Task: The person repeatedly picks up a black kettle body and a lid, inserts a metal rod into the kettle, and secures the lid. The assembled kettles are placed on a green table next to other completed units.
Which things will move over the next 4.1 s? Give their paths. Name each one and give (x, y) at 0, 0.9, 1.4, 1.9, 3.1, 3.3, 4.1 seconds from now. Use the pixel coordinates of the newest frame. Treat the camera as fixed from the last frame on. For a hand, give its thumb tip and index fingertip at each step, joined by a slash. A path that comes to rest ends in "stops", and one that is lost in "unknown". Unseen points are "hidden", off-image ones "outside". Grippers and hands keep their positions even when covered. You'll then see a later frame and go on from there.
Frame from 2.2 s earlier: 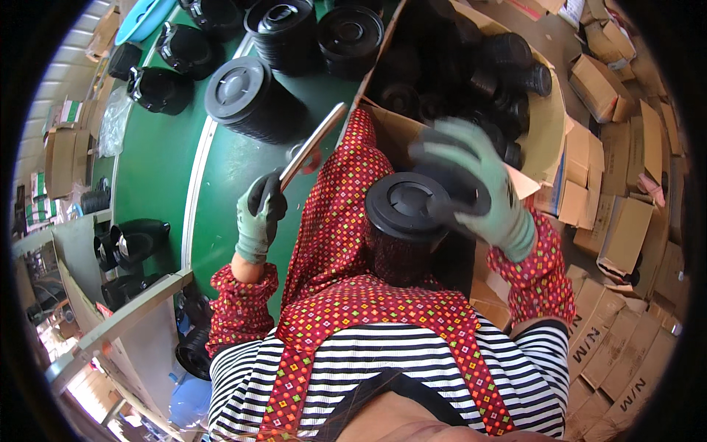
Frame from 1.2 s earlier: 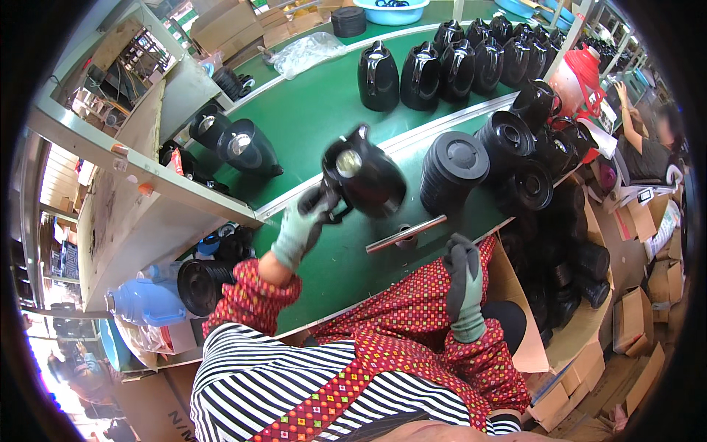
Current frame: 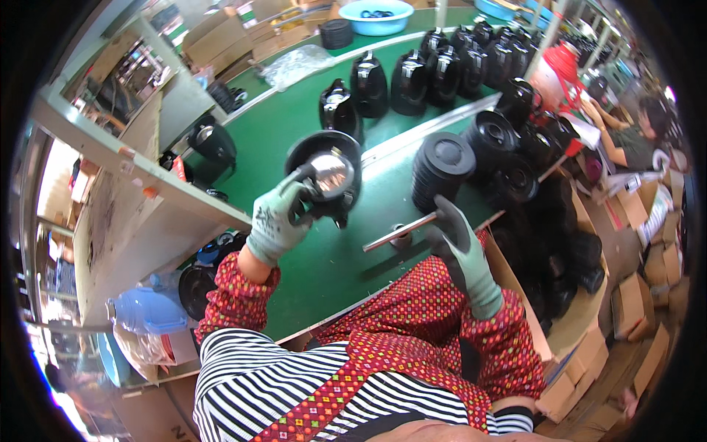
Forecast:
black kettle: (325, 175) (402, 261) (368, 244) (427, 280) (494, 312) (485, 318) (484, 307)
round black lid: (449, 154) (449, 154) (444, 149) (485, 285) (524, 340) (506, 335) (517, 324)
left hand: (310, 210)/(310, 193) (390, 254)/(392, 217) (371, 260)/(386, 237) (415, 267)/(433, 263) (441, 294)/(457, 242) (444, 290)/(469, 265) (443, 300)/(465, 284)
right hand: (426, 233)/(436, 200) (463, 261)/(437, 253) (430, 166)/(441, 127) (461, 323)/(489, 257) (532, 353)/(541, 281) (536, 296)/(497, 280) (471, 374)/(529, 306)

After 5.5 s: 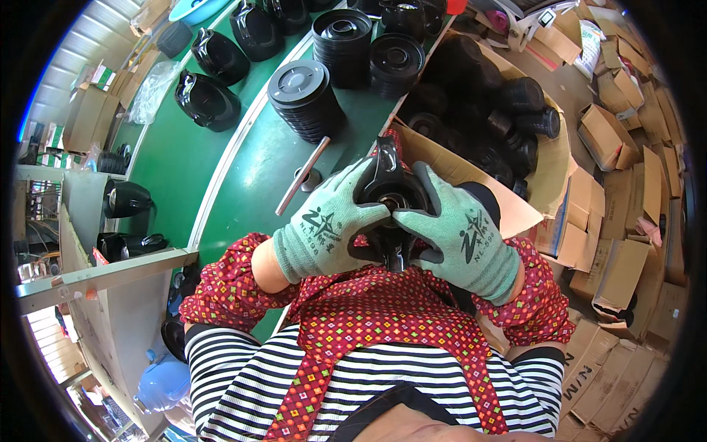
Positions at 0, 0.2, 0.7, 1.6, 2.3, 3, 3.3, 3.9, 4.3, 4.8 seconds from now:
metal T-handle wrench: (304, 176) (304, 176) (304, 176) (405, 143) (446, 160) (451, 166) (449, 172) (352, 153) (309, 181) (309, 181)
black kettle: (391, 206) (396, 205) (441, 231) (442, 210) (442, 210) (442, 210) (442, 210) (438, 216) (419, 201) (198, 158)
round black lid: hidden hidden hidden (445, 189) (445, 189) (445, 189) (445, 189) (447, 183) (461, 142) hidden
left hand: (374, 258)/(400, 210) (382, 254)/(403, 210) (391, 272)/(397, 219) (374, 173)/(383, 131) (498, 229)/(502, 197) (442, 218)/(446, 220) (385, 129)/(385, 179) (315, 173)/(323, 184) (317, 231)/(290, 185) (201, 186)/(203, 181)
right hand: (419, 254)/(396, 209) (420, 247)/(397, 208) (473, 202)/(483, 176) (440, 158)/(425, 117) (438, 168)/(421, 155) (442, 198)/(437, 175) (447, 213)/(461, 183) (449, 206)/(452, 155) (473, 159)/(466, 148) (345, 188)/(341, 171)

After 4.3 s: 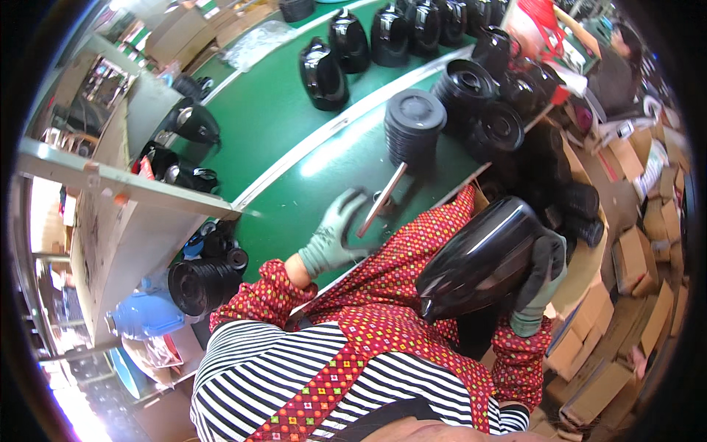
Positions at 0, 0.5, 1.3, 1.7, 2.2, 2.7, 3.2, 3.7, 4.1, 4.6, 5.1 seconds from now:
black kettle: (481, 260) (291, 131) (286, 77) stops
black kettle: (194, 123) (194, 123) (192, 118) (220, 125) (357, 185) (405, 244) (339, 206) (368, 213) (415, 233) (452, 256) (456, 269)
round black lid: (416, 110) (416, 110) (416, 110) (416, 110) (416, 110) (416, 110) (410, 107) (421, 196) (485, 245) (510, 283) (501, 285)
left hand: (371, 248)/(365, 196) (279, 157)/(281, 154) (206, 116)/(181, 117) (226, 122)/(211, 118) (333, 235)/(338, 211) (368, 242)/(381, 181) (340, 236)/(344, 203) (362, 244)/(373, 218) (384, 239)/(386, 210) (395, 233)/(398, 196) (406, 241)/(411, 206)
right hand: (532, 242)/(528, 230) (412, 220)/(414, 205) (393, 247)/(394, 224) (387, 229)/(387, 204) (377, 181)/(371, 170) (469, 253)/(438, 228) (392, 127)/(406, 87) (413, 229)/(432, 161) (488, 253)/(475, 203) (517, 271)/(509, 219) (509, 250)/(483, 225)

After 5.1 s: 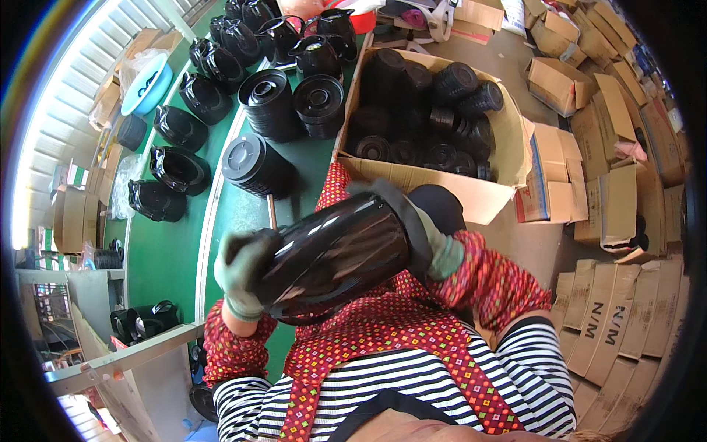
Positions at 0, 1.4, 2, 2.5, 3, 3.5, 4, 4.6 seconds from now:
metal T-handle wrench: (272, 212) (272, 212) (272, 212) (272, 212) (272, 212) (296, 213) (370, 196) (374, 192)
black kettle: (334, 256) (314, 254) (319, 238) (340, 234) (391, 233) (380, 253) (365, 211) (365, 211)
round black lid: (404, 227) (358, 240) (364, 221) (380, 198) (391, 183) (374, 226) (383, 186) (383, 186)
left hand: (293, 262)/(272, 235) (312, 234)/(332, 225) (295, 225)/(279, 185) (369, 309)/(346, 233) (345, 300)/(332, 260) (293, 252)/(279, 221) (370, 216)/(382, 167) (451, 246)/(453, 212)
right hand: (381, 195)/(354, 190) (368, 282)/(337, 215) (363, 234)/(355, 185) (390, 236)/(370, 193) (401, 179)/(397, 180) (396, 237)/(389, 225) (359, 191)/(346, 180) (369, 217)/(351, 210)

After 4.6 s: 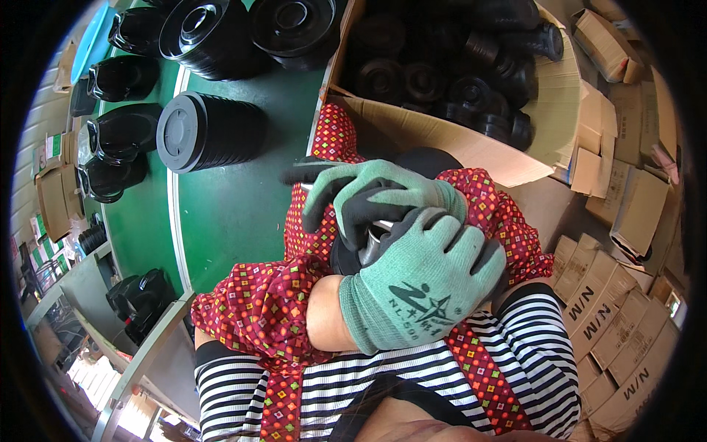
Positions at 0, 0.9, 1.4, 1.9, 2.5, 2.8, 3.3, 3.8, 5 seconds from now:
metal T-handle wrench: (378, 231) (299, 171) (266, 185) (257, 185) stops
black kettle: (351, 256) (351, 256) (371, 247) (176, 232) (133, 195) stops
black kettle: (145, 294) (145, 294) (145, 294) (145, 294) (145, 294) (141, 292) (167, 275) (277, 285) (249, 273)
round black lid: (356, 245) (356, 245) (403, 193) hidden hidden hidden hidden hidden hidden
round black lid: (179, 131) (179, 131) (179, 131) (179, 131) (179, 131) (179, 131) (179, 131) (179, 131) (266, 275)
left hand: (469, 293)/(486, 247) (285, 196)/(294, 193) (278, 215)/(247, 194) (193, 268)/(193, 248) (141, 238)/(126, 270) (144, 272)/(139, 287) (216, 284)/(196, 282) (248, 251)/(265, 225) (268, 242)/(285, 211)
right hand: (367, 235)/(342, 226) (357, 180)/(340, 125) (417, 203)/(426, 165) (296, 170)/(288, 156) (307, 199)/(297, 189) (298, 210)/(292, 197) (198, 258)/(199, 201) (280, 312)/(240, 216) (295, 311)/(258, 201)

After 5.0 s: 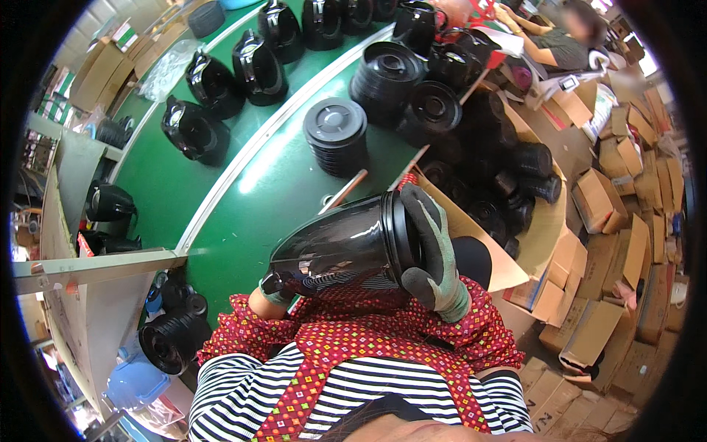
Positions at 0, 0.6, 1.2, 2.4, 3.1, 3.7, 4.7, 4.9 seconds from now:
metal T-handle wrench: (337, 197) (337, 197) (337, 197) (337, 197) (337, 197) (393, 197) (455, 247) (454, 240)
black kettle: (342, 248) (399, 266) (416, 273) (399, 276) (473, 288) (434, 270) stops
round black lid: (404, 239) (470, 267) (500, 285) (468, 297) (499, 243) (452, 251) stops
left hand: (332, 245)/(356, 229) (355, 248)/(355, 210) (359, 252)/(366, 220) (385, 270)/(397, 237) (361, 268)/(382, 236) (364, 225)/(368, 190) (484, 324)/(502, 299) (466, 333)/(472, 309)
right hand: (396, 282)/(405, 195) (480, 235)/(433, 219) (515, 293)/(489, 216) (433, 351)/(457, 302) (492, 248)/(473, 222) (449, 233)/(455, 194) (432, 238)/(417, 250) (431, 251)/(432, 228)

